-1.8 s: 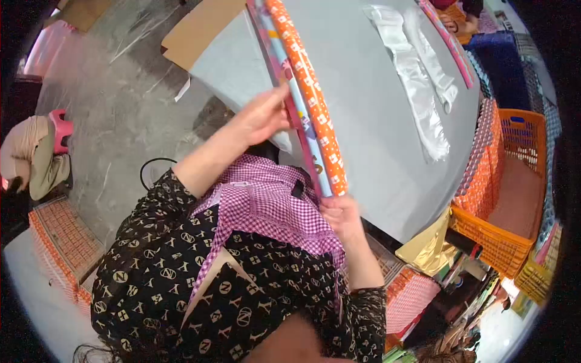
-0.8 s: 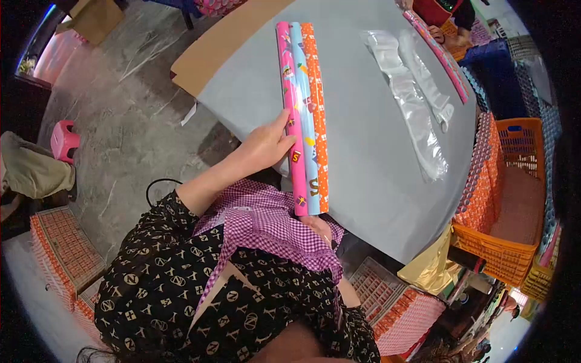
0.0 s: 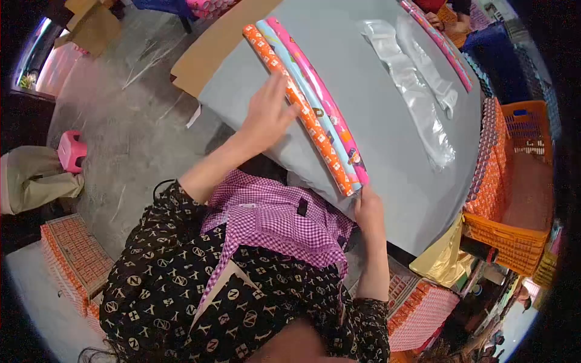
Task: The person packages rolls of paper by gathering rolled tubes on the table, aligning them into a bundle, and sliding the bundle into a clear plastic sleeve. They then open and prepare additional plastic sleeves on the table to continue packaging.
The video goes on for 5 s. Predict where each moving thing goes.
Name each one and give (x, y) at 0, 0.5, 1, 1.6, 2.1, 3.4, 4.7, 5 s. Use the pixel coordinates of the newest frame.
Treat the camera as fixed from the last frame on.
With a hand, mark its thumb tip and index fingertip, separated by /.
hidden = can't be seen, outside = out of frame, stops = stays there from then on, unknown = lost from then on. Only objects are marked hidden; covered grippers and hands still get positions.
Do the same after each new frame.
sleeved bundle of pink, blue and orange paper rolls: (310, 100) (313, 97) (316, 95) (319, 98) (317, 98) (323, 103) (332, 107) (351, 115)
left hand: (299, 109)/(284, 76) (338, 146)/(352, 116) (342, 143)/(353, 113) (366, 188)/(388, 169) (366, 181)/(382, 173) (377, 180)/(384, 176) (390, 156)/(400, 145) (329, 88)/(335, 68)
right hand: (359, 196)/(361, 192) (363, 194)/(365, 189) (365, 189)/(363, 186) (371, 180)/(367, 180) (376, 177)/(372, 185) (382, 181)/(382, 185) (392, 175)/(389, 182) (411, 167)/(406, 174)

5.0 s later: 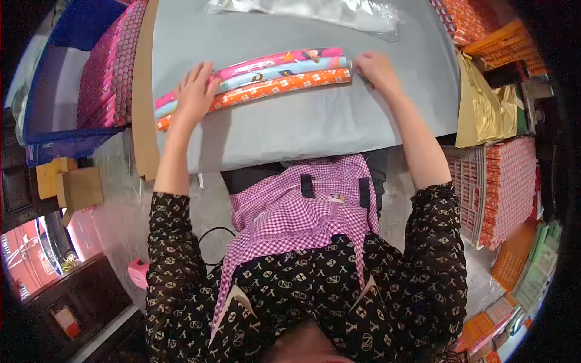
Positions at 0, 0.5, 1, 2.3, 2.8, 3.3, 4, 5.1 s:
sleeved bundle of pink, blue and orange paper rolls: (254, 78) (245, 92) (232, 96) (231, 102) (228, 112) (216, 107) (187, 116) (164, 58)
left hand: (217, 81)/(209, 64) (219, 114)/(206, 94) (208, 132)/(193, 109) (302, 101)/(286, 64) (290, 103)/(269, 68) (202, 128)/(183, 106) (184, 201)/(160, 186) (188, 124)/(153, 118)
right hand: (354, 58)/(358, 68) (348, 52)/(347, 52) (354, 57)/(349, 58) (356, 66)/(358, 62) (359, 67)/(361, 62) (357, 65)/(359, 62) (246, 28)/(250, 27) outside

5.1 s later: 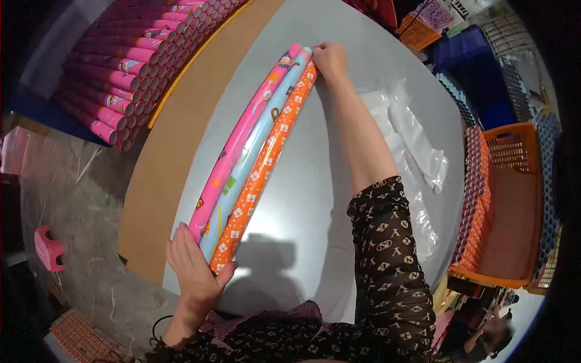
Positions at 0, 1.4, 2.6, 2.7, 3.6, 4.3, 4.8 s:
sleeved bundle of pink, blue and orange paper rolls: (252, 145) (251, 151) (276, 124) stops
left hand: (232, 266)/(186, 230) (246, 239)/(199, 206) unknown
right hand: (314, 47)/(314, 48) (275, 62)/(272, 50) (385, 332)/(390, 322) outside unknown

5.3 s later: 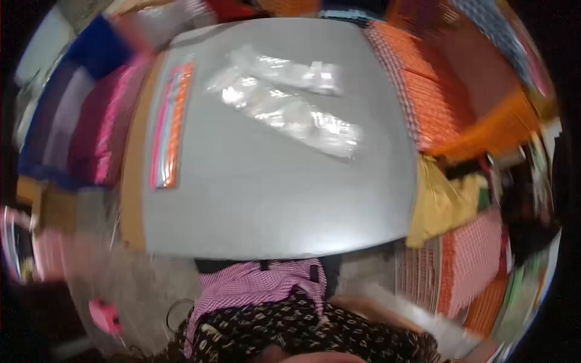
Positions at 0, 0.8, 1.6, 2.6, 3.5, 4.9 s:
left hand: (226, 280)/(223, 279) (236, 293)/(234, 293) (225, 299)/(223, 298) (224, 319)/(222, 317) (198, 330)/(197, 326) (336, 128)/(327, 125)
right hand: (319, 289)/(324, 292) (315, 270)/(318, 273) (254, 271)/(255, 275) (312, 276)/(306, 271) (325, 287)/(324, 282) (362, 175)/(360, 170)

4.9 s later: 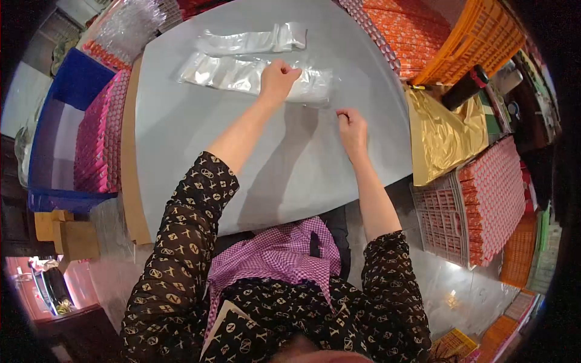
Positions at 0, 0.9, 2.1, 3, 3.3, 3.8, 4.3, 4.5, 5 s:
clear plastic sleeve: (258, 78) (246, 96) (202, 148) (196, 157) (199, 160) (185, 133) (163, 151) (155, 157) (168, 138)
left hand: (298, 72)/(290, 72) (270, 140)/(264, 139) (124, 189)/(124, 185) (119, 203)/(110, 206) (138, 190)/(126, 184) (164, 165)/(156, 151) (148, 150)/(139, 139) (128, 162)/(128, 145) (150, 153)/(145, 146)
right hand: (343, 114)/(340, 111) (268, 105)/(267, 110) (257, 121)/(253, 124) (279, 108)/(278, 95) (256, 93)/(255, 85) (131, 127)/(130, 121) (99, 170)/(94, 163) (104, 165)/(99, 159) (107, 159)/(110, 148)

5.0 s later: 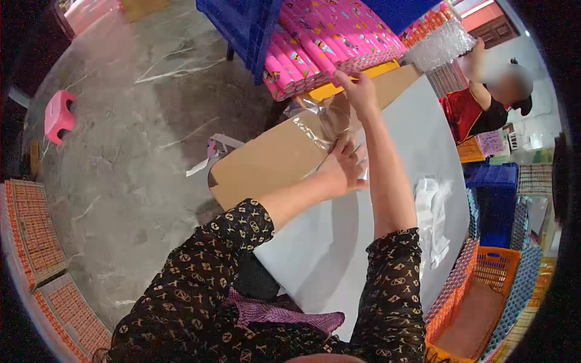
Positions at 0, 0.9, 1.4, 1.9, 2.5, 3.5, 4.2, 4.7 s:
clear plastic sleeve: (345, 147) (361, 160) (368, 173) stops
pink patterned paper roll: (313, 51) (389, 161) (400, 271) (390, 300) (385, 294) (383, 292) (379, 289) (382, 292)
left hand: (364, 186)/(363, 160) (361, 175)/(360, 165) (403, 218)/(401, 222) (375, 258)/(381, 248) (352, 248)/(359, 243) (354, 252)/(362, 248) (350, 250)/(360, 246) (355, 254)/(363, 249)
right hand: (333, 77)/(345, 77) (415, 231)/(407, 227) (395, 315)/(398, 305) (391, 328)/(394, 320) (392, 318)/(395, 311) (474, 359)/(480, 362) (482, 354)/(487, 353) (494, 335)/(499, 334)

